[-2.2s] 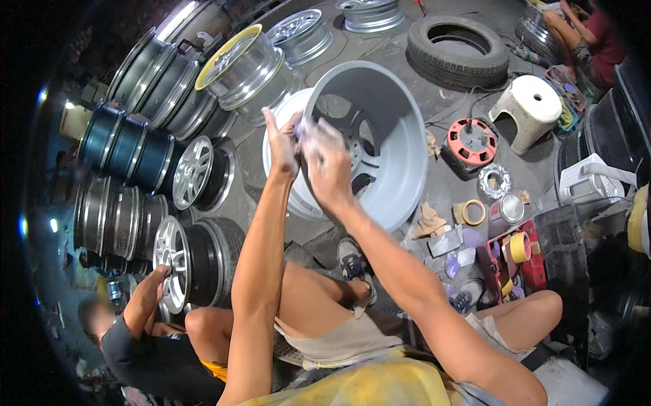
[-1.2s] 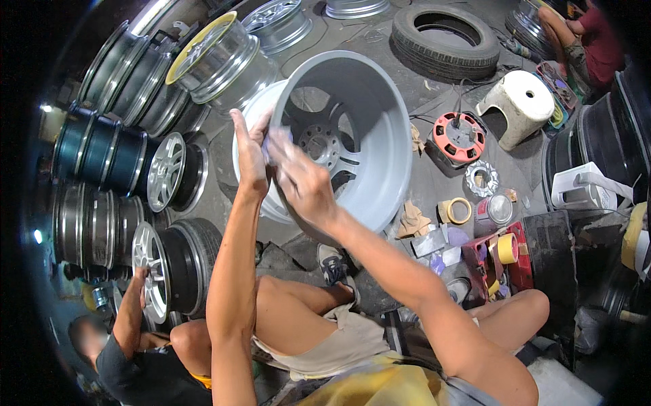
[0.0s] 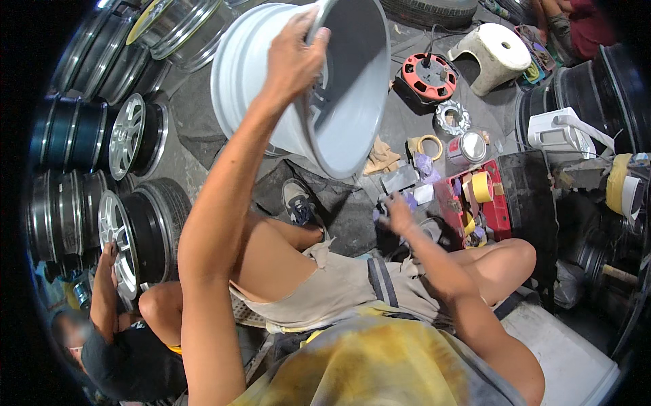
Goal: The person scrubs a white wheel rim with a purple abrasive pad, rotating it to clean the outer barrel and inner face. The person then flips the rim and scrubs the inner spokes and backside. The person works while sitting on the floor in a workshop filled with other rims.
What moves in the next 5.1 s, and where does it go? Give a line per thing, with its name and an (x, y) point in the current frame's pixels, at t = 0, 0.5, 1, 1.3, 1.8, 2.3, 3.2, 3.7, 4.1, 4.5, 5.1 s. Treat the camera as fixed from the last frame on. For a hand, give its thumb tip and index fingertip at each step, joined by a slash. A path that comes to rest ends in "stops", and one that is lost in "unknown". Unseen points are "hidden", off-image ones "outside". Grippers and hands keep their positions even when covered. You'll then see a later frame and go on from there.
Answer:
white wheel rim: (305, 86) (326, 89) (333, 88) (332, 99) (324, 93) (305, 82) (299, 74) (295, 66) (289, 71) (306, 58) (292, 69)
purple abrasive pad: (384, 202) (392, 180) hidden hidden hidden (342, 151) (256, 139) (291, 145) hidden hidden hidden
left hand: (328, 32)/(321, 11) (387, 65)/(385, 40) (264, 124)/(267, 135) (267, 76)/(270, 87) (388, 86)/(386, 55) (282, 37)/(278, 22) (258, 43)/(261, 23) (259, 40)/(267, 15) (249, 48)/(251, 29) stops
right hand: (384, 214)/(386, 201) (388, 184)/(389, 177) (357, 179)/(362, 167) (365, 165)/(365, 160) (365, 132)/(354, 114) (349, 167)/(336, 153) (276, 158)/(262, 147) (306, 147)/(294, 139) (326, 128)/(327, 130) (311, 139)/(312, 138) (329, 139)/(322, 136)

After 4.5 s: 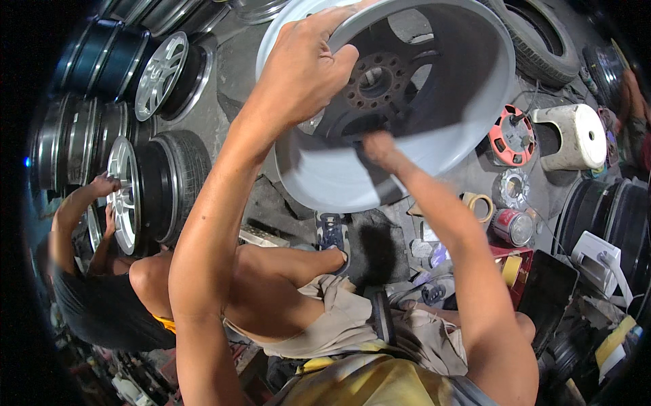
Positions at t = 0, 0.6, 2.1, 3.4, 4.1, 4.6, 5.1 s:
white wheel rim: (387, 99) (363, 107) (368, 108) (342, 114) (346, 118) (363, 111) (346, 117)
purple abrasive pad: hidden hidden hidden (424, 119) (411, 142) (352, 181) (306, 160)
left hand: (303, 67)/(315, 39) (305, 65)/(313, 35) (353, 46)/(350, 29) (337, 43)/(329, 23) (335, 41)/(332, 34) (347, 38)/(344, 30) (340, 39)/(337, 31)
right hand: (350, 155)/(351, 152) (371, 164)/(365, 158) (326, 161)/(325, 159) (418, 145)/(409, 134) (409, 161)/(399, 147) (366, 191)/(347, 175) (315, 179)/(303, 163)

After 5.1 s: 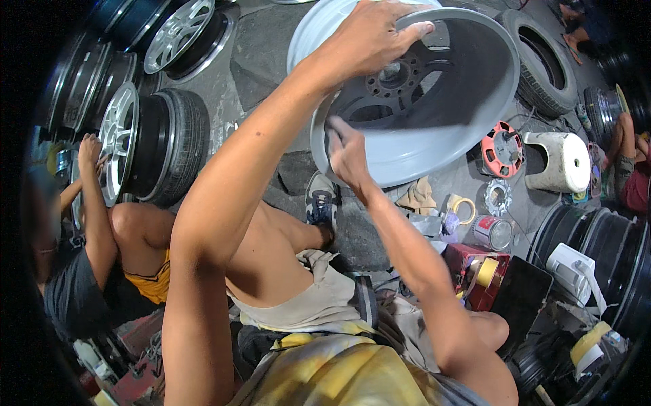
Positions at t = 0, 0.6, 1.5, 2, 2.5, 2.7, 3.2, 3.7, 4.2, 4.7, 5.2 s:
white wheel rim: (405, 89) (410, 87) (411, 100) (415, 96) (429, 98) (414, 98) (432, 142) (436, 124) (417, 151) (425, 146) (424, 110)
purple abrasive pad: (333, 124) (388, 131) (451, 143) (331, 158) (425, 161) (352, 189) (395, 225) hidden hidden hidden (337, 143)
left hand: (428, 26)/(423, 19) (432, 27)/(427, 22) (438, 26)/(432, 32) (444, 44)/(445, 25) (459, 47)/(458, 28) (463, 60)/(457, 39) (511, 174)/(520, 152) (345, 88)/(336, 87) (390, 58)/(372, 70) (489, 201)/(514, 169) (456, 61)/(472, 41)
right hand: (335, 145)/(328, 126) (377, 144)/(370, 133) (443, 164)/(439, 153) (350, 174)/(345, 159) (424, 174)/(419, 157) (367, 198)/(360, 183) (395, 227)/(397, 219) (355, 199)/(368, 196) (377, 227)/(385, 221) (423, 242)/(433, 228) (344, 157)/(341, 140)

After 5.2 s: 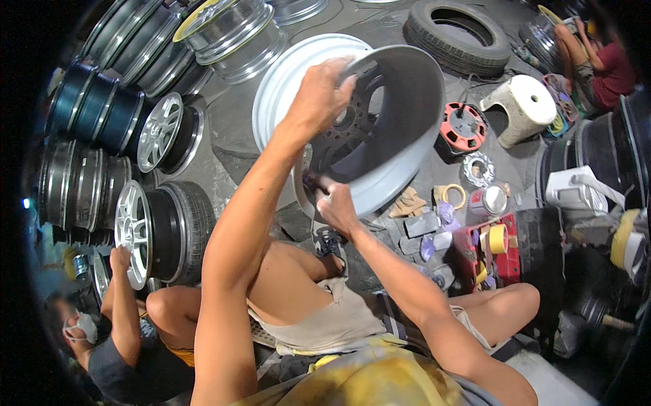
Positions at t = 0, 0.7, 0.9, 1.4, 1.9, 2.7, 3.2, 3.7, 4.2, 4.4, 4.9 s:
white wheel rim: (354, 124) (343, 110) (343, 111) (339, 112) (339, 111) (348, 108) (343, 112) stops
purple abrasive pad: (313, 181) (302, 177) (366, 173) (343, 172) hidden hidden hidden hidden (390, 151) (324, 181) hidden
left hand: (357, 77)/(363, 55) (327, 84)/(338, 53) (317, 83)/(327, 53) (311, 81)/(323, 52) (307, 82)/(320, 53) (312, 77)/(324, 50) (315, 74)/(324, 55) (311, 80)/(320, 62) (309, 85)/(320, 55) (316, 78)/(329, 48) (316, 81)/(327, 53)
right hand: (323, 189)/(316, 177) (314, 193)/(304, 180) (368, 180)/(359, 171) (342, 177)/(338, 176) (364, 165)/(366, 168) (342, 179)/(339, 178) (365, 168)/(366, 169) (362, 175)/(360, 174) (381, 173)/(376, 166) (330, 188)/(326, 178) (307, 172)/(304, 166)

